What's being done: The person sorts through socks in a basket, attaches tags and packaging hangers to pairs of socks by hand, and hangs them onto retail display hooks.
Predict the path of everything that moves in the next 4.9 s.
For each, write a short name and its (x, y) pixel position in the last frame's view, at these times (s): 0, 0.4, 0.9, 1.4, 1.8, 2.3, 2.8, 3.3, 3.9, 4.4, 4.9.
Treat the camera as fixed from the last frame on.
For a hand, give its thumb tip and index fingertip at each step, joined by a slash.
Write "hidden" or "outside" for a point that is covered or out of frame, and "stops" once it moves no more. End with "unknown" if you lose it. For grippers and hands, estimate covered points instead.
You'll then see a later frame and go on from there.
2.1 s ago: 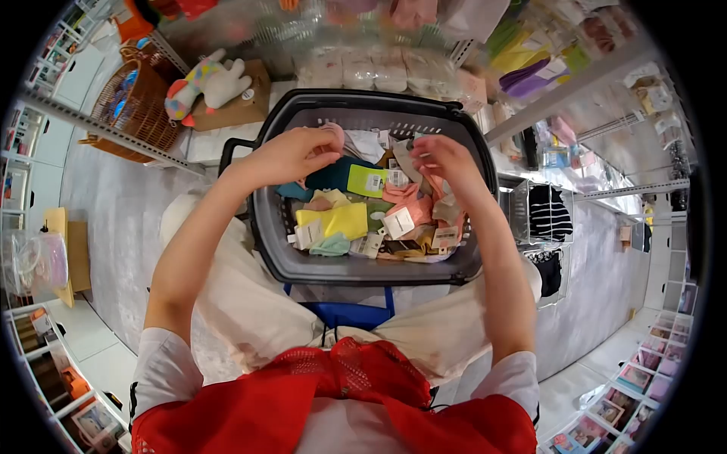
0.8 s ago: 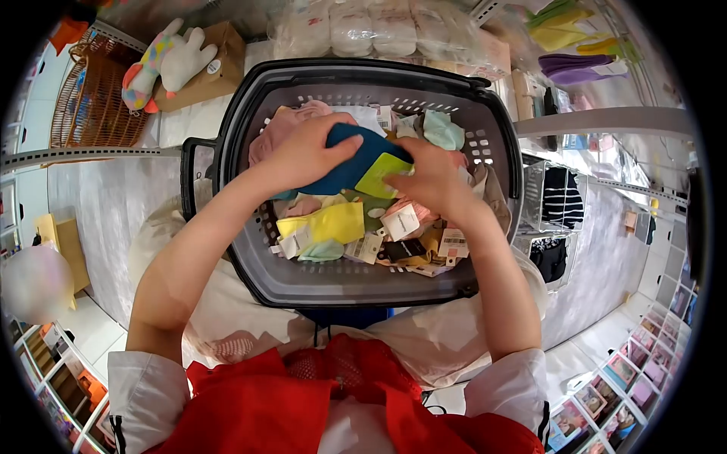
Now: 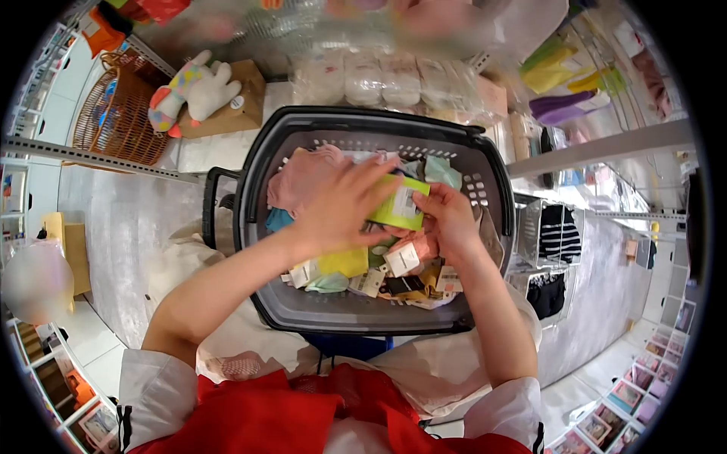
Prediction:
teal socks with lime-green card: (389, 202) (368, 203) (365, 198) (362, 201) (363, 194) (357, 193) (356, 201) (372, 202) (372, 209) (376, 207) (395, 175)
left hand: (378, 225)/(395, 176) (371, 170)/(378, 178) (356, 153)/(371, 163) (341, 145)/(355, 151) (348, 138)/(356, 141) (356, 154)/(350, 153) (354, 153)/(355, 147) (362, 167)/(366, 152) (364, 164)/(370, 171) (365, 171)/(370, 166) (378, 189)/(382, 179)
right hand: (417, 193)/(413, 189) (421, 165)/(405, 169) (378, 202)/(377, 200) (366, 217)/(362, 200) (369, 209)/(367, 203) (367, 210)/(367, 211) (358, 220)/(360, 211) (381, 199)/(377, 187) (386, 200)/(389, 185) (399, 194)/(395, 178) (399, 186)/(398, 171)

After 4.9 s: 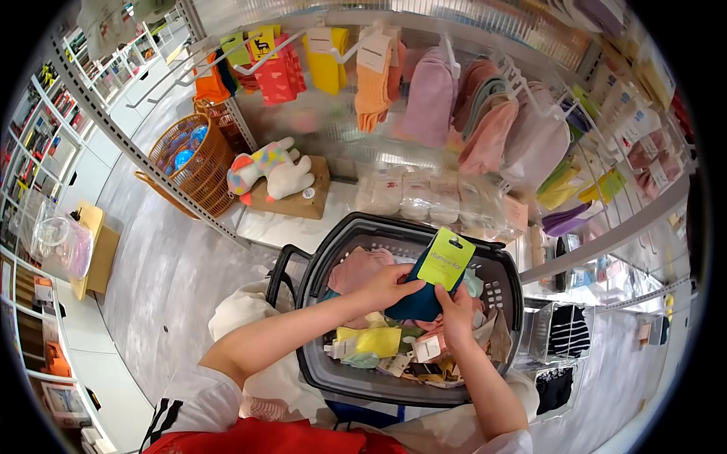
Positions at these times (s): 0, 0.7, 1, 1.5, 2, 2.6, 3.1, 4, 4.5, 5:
teal socks with lime-green card: (433, 278) (424, 249) (423, 250) (435, 272) (428, 276) (435, 275) (426, 270) (451, 286) (415, 303) (397, 276)
left hand: (423, 285)/(426, 279) (411, 254)/(418, 251) (403, 251)/(415, 246) (417, 279)/(428, 274) (412, 268)/(424, 274) (415, 292)/(425, 281) (409, 278)/(418, 276) (413, 283)/(420, 276) (412, 287)/(415, 278) (390, 241)/(402, 257)
right hand: (438, 284)/(438, 274) (421, 294)/(419, 296) (424, 291)/(421, 294) (442, 279)/(444, 272) (440, 280)/(445, 269) (451, 274)/(454, 260) (443, 284)/(447, 264) (458, 285)/(464, 272) (565, 306)/(562, 296) (653, 232)/(652, 235)

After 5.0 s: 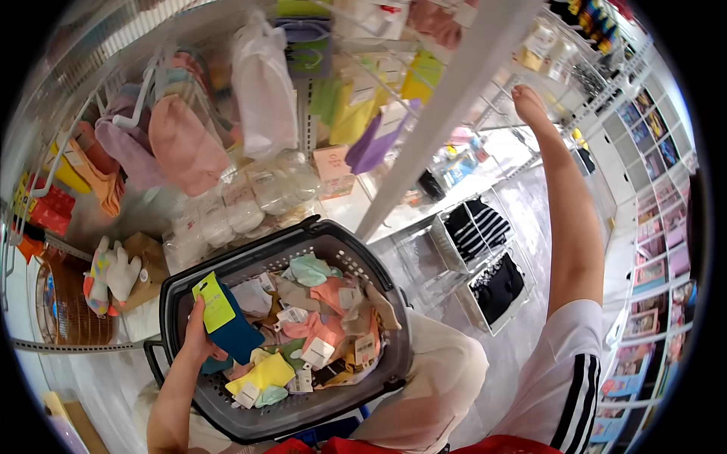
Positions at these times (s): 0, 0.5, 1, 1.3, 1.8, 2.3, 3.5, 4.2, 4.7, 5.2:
teal socks with lime-green card: (226, 319) (220, 311) (214, 302) (202, 307) (180, 353) (140, 373) (151, 357) (141, 358) (145, 355) (180, 358)
white metal display hook: (500, 89) (515, 120) (527, 150) (496, 325) hidden hidden hidden hidden hidden outside
left hand: (197, 294)/(221, 298) (191, 285)/(219, 292) (195, 285)/(212, 288) (181, 292)/(203, 290) (152, 340)/(174, 329) (112, 363)/(131, 350) (137, 357)/(146, 339) (111, 351)/(135, 332) (116, 347)/(139, 332) (155, 351)/(173, 338)
right hand: (512, 90)/(513, 94) (514, 91)/(516, 97) (524, 175)/(521, 181) (517, 309)/(511, 308) unknown

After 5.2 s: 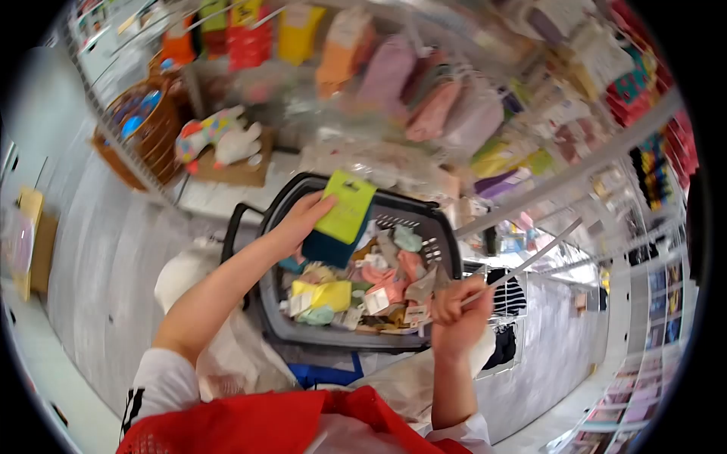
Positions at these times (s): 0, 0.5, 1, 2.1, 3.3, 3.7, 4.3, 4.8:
teal socks with lime-green card: (340, 219) (354, 231) (369, 264) (355, 261) (353, 254) (360, 261) (357, 274) (375, 248)
white metal display hook: (523, 267) (482, 236) (429, 233) (419, 234) (430, 233) (420, 237) (362, 259) (385, 243)
left hand: (330, 198)/(340, 203) (346, 208)/(351, 215) (379, 244)/(378, 242) (378, 229)/(372, 236) (371, 224)/(367, 224) (376, 235)/(375, 238) (368, 228)/(370, 234) (380, 248)/(379, 263)
right hand: (491, 285)/(459, 297) (454, 223)/(444, 225) (417, 230)/(408, 232) (394, 233)/(383, 243) (454, 221)/(433, 229) (437, 223)/(420, 232) (370, 251)/(362, 256) (395, 235)/(388, 236)

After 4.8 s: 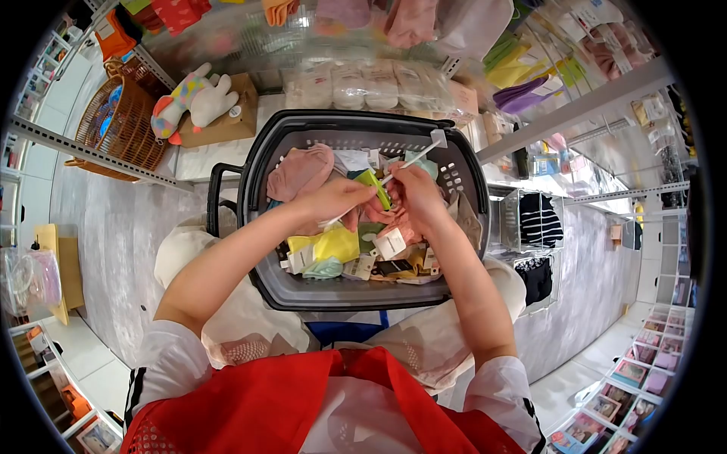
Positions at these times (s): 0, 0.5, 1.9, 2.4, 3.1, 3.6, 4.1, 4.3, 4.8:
teal socks with lime-green card: (370, 190) (373, 186) (370, 184) (364, 159) (356, 130) (580, 219) (608, 136) (603, 103) (592, 94)
white metal display hook: (384, 180) (397, 179) (370, 189) (390, 213) (372, 170) (590, 252) (616, 152) (615, 127) (612, 109)
left hand: (375, 190)/(378, 209) (375, 200)/(382, 206) (369, 190)/(379, 200) (379, 208)/(389, 222) (376, 192)/(380, 198) (370, 210)/(376, 198) (355, 231)/(356, 205) (354, 226)/(346, 202) (354, 226)/(342, 203)
right hand: (396, 169)/(387, 171) (405, 163)/(398, 165) (390, 200)/(388, 175) (396, 157)/(398, 149) (374, 227)/(367, 223) (581, 307)/(573, 306) (612, 174)/(608, 174) (614, 143)/(610, 142) (618, 127)/(610, 126)

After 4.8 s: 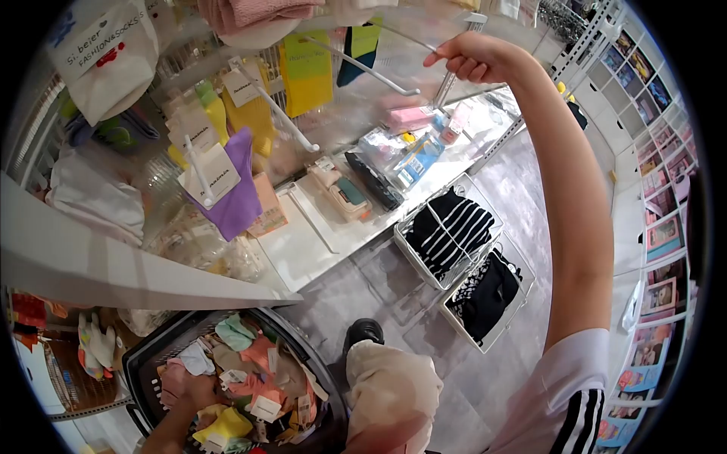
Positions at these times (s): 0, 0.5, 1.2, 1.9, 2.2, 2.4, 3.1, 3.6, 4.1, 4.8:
coral socks with white tag: (260, 352) (260, 352) (260, 352) (195, 378) (164, 383) (166, 387) (149, 387) (149, 390) (141, 382) (167, 394)
left hand: (230, 407)/(215, 388) (229, 408)/(215, 387) (183, 420)/(175, 406) (202, 416)/(195, 402) (170, 399)/(174, 389) (158, 390)/(162, 383) (147, 389)/(157, 381) (145, 390)/(154, 384) (136, 380)/(143, 376) (148, 384)/(169, 389)
right hand: (438, 51)/(426, 63) (457, 53)/(453, 68) (209, 378)/(211, 357) (195, 382)/(198, 370) (174, 389)/(177, 380) (173, 390)/(180, 382) (179, 394)/(181, 391) (180, 395)/(175, 387) (170, 386)/(161, 372) (160, 385)/(162, 379)

